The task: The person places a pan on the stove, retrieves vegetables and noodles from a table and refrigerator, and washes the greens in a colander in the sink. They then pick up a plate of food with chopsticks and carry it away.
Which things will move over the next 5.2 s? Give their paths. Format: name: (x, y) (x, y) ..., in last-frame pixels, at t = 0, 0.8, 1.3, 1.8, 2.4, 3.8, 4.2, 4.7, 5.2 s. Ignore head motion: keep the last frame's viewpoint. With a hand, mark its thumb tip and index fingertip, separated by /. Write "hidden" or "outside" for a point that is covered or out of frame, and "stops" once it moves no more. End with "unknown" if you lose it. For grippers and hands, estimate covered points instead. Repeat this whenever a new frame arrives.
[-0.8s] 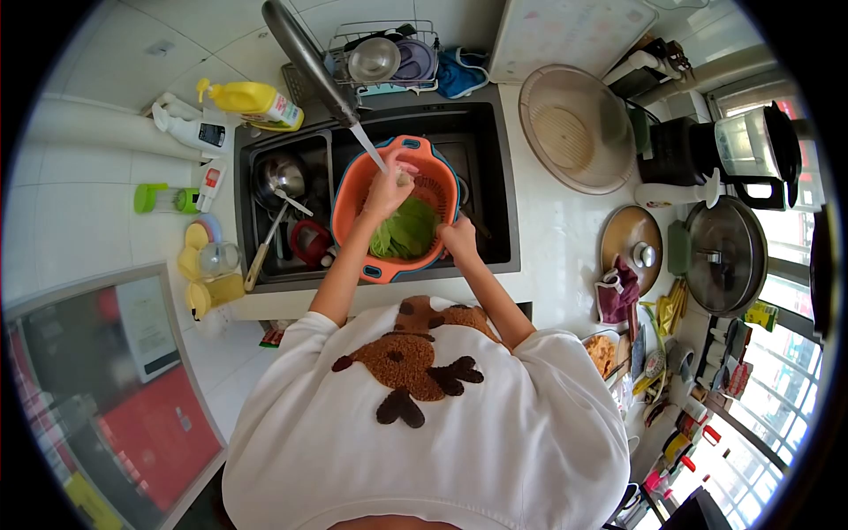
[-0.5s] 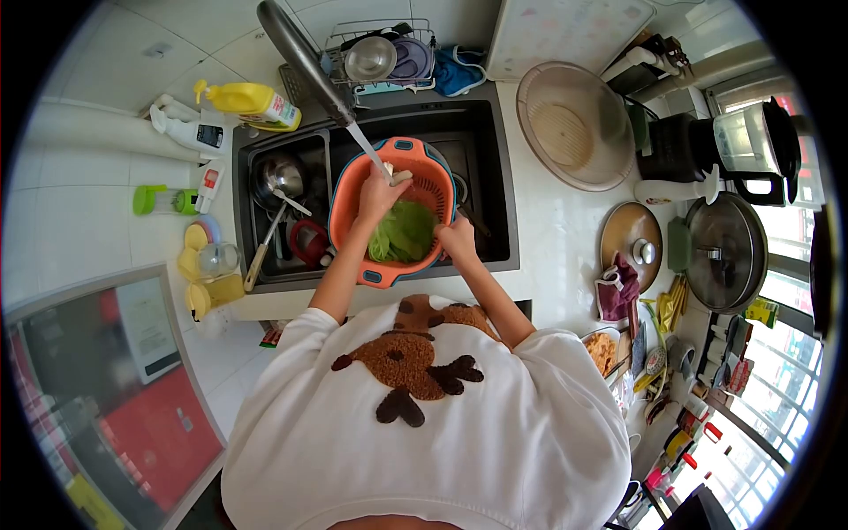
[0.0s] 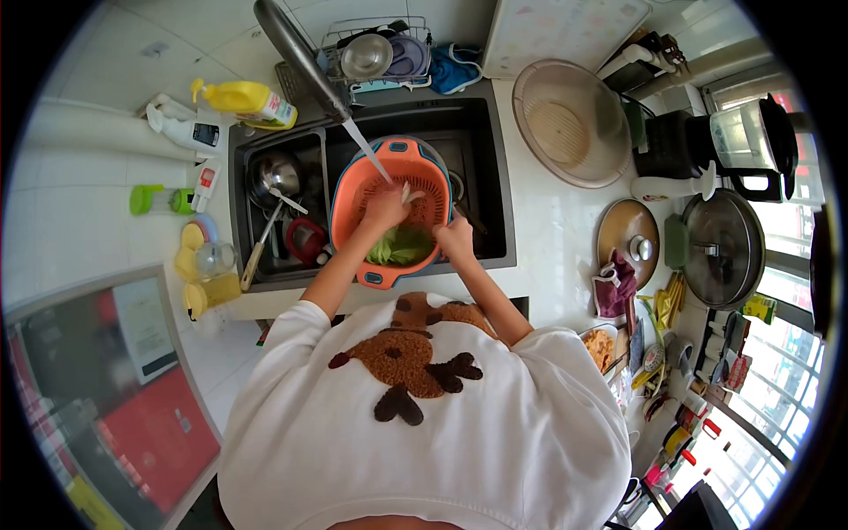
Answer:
orange and blue colander: (391, 211) (403, 195) (408, 185) (402, 190) (399, 198) (550, 264) (568, 270) stops
bunch of leafy greens: (400, 235) (395, 211) (369, 160) (392, 189) (397, 222) (529, 274) (546, 279) (564, 290) (562, 291)
left hand: (407, 196)/(400, 184) (408, 179)/(399, 160) (349, 122)/(352, 117) (370, 156)/(364, 148) (392, 203)/(394, 189) (541, 249)/(544, 214) (561, 260)/(567, 243) (594, 294)/(606, 282) (582, 344)/(591, 333)
right hand: (440, 223)/(444, 201) (448, 209)/(451, 193) (450, 203)/(448, 193) (449, 204)/(450, 189) (442, 217)/(443, 204) (565, 306)/(567, 297) (582, 306)/(584, 297) (586, 396)/(590, 400) (573, 391)/(582, 389)

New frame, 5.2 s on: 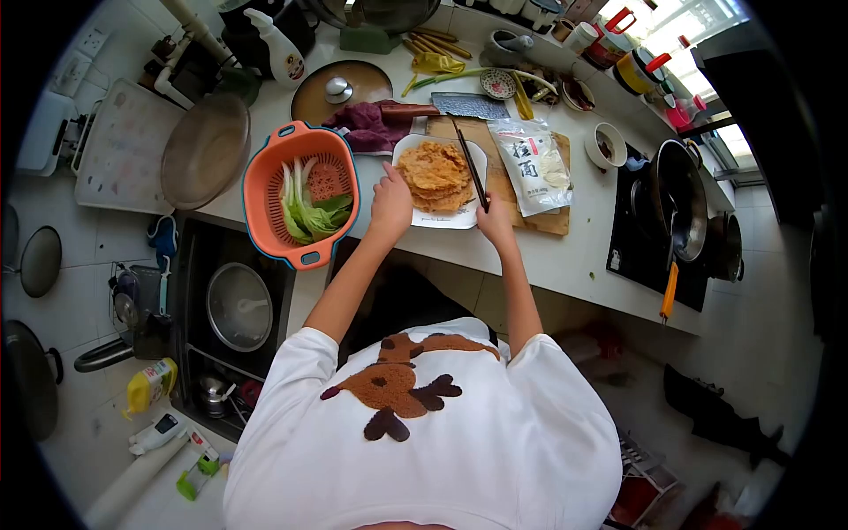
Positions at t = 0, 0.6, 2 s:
white plate of fried food: (437, 180) (449, 219) outside
pair of dark chopsticks: (469, 164) (478, 192) outside
left hand: (400, 187)/(391, 173) (420, 257)/(412, 248) outside
right hand: (480, 204)/(486, 191) (503, 231)/(497, 221) outside

